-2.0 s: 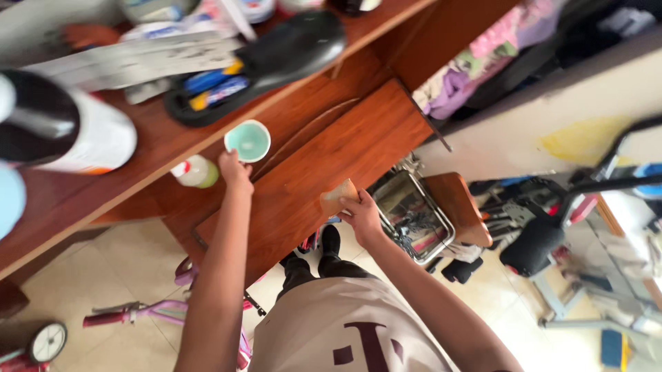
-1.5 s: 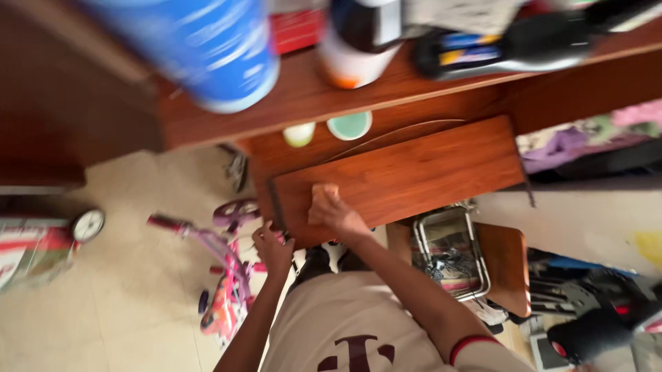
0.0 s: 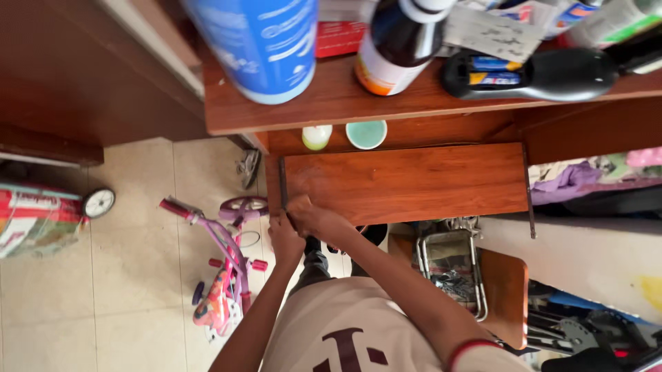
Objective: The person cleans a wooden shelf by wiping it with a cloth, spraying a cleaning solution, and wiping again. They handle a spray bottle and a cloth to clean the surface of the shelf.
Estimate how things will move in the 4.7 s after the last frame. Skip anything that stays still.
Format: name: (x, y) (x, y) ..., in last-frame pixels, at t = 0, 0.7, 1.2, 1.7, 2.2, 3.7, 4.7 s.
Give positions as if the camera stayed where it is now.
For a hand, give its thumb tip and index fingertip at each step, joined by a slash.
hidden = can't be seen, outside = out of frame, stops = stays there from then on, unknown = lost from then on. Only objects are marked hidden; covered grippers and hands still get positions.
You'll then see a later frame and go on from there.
orange sponge: (298, 209) (324, 214) (374, 166) (424, 188) (401, 217) (476, 154) (461, 203)
left hand: (298, 238)/(284, 213) (299, 236)/(286, 214) (301, 236)/(296, 215) (354, 228)/(354, 207) (373, 231)/(365, 202) (406, 225)/(405, 202) (427, 230)/(432, 209)
right hand: (308, 230)/(299, 226) (329, 239)/(325, 228) (362, 184)/(359, 171) (426, 208)/(416, 199) (409, 232)/(399, 228) (479, 165)/(468, 155) (467, 218)/(457, 210)

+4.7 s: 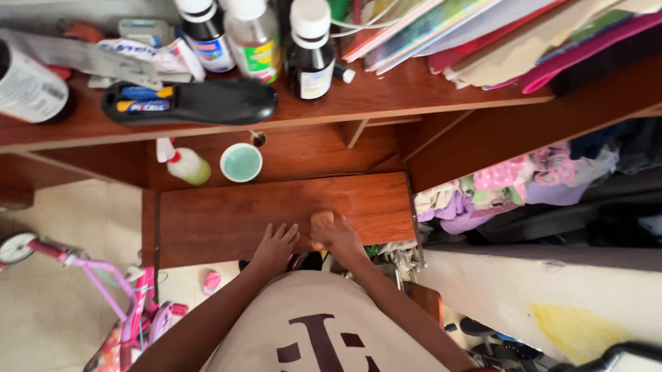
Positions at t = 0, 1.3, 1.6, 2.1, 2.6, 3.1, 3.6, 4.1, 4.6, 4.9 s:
orange sponge: (322, 224) (343, 183) (379, 218) (327, 193) (389, 193) (303, 223) (312, 183) (207, 205) (182, 190) (272, 182)
left hand: (287, 251)/(295, 230) (308, 232)/(319, 217) (305, 232)/(319, 216) (301, 237)/(314, 219) (269, 237)/(281, 215) (259, 242)/(270, 220) (198, 242)/(204, 217) (160, 251)/(160, 220) (168, 241)/(162, 212) (235, 235)/(242, 217)
right hand: (327, 240)/(318, 231) (345, 201)/(335, 186) (378, 234)/(371, 222) (329, 212)/(320, 200) (383, 206)/(380, 193) (312, 241)/(300, 231) (308, 204)/(299, 189) (210, 230)/(201, 216) (188, 210)/(172, 199) (273, 198)/(261, 185)

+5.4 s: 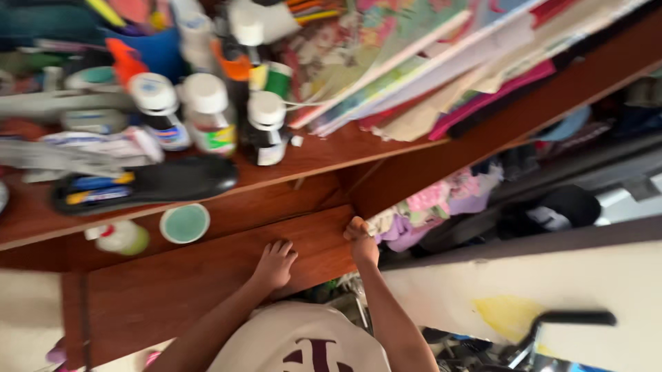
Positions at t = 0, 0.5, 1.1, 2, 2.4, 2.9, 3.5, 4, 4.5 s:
orange sponge: (356, 226) (350, 237) (223, 255) (215, 284) (369, 329) outside outside outside outside
left hand: (285, 270)/(294, 256) (267, 270)/(283, 259) (146, 303)/(164, 284) (157, 333)/(158, 308) (254, 314)/(252, 290) (262, 311)/(262, 298) outside outside outside
right hand: (353, 238)/(350, 235) (339, 244)/(338, 234) (205, 274)/(207, 268) (231, 308)/(218, 302) (372, 326)/(371, 324) outside outside outside outside

